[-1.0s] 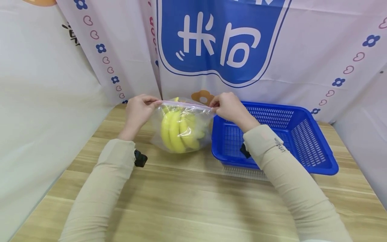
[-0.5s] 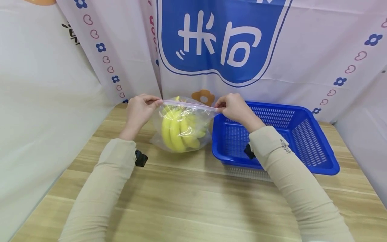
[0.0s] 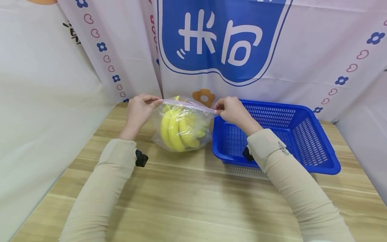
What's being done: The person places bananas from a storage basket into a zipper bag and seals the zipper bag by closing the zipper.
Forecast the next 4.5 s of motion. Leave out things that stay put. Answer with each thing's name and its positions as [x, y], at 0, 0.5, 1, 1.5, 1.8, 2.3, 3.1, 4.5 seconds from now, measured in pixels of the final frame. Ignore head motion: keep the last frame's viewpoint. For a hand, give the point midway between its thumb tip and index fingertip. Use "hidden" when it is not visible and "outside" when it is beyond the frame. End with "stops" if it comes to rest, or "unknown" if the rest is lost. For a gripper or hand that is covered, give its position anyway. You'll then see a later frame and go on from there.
clear zipper bag of bananas: [182, 126] [182, 125] [181, 129] [181, 128] [180, 129] [179, 129] [177, 127] [171, 122]
left hand: [156, 100] [155, 100] [158, 103] [161, 102] [160, 102] [162, 104] [160, 109] [153, 106]
right hand: [210, 112] [206, 115] [198, 112] [194, 114] [194, 112] [192, 111] [183, 117] [180, 125]

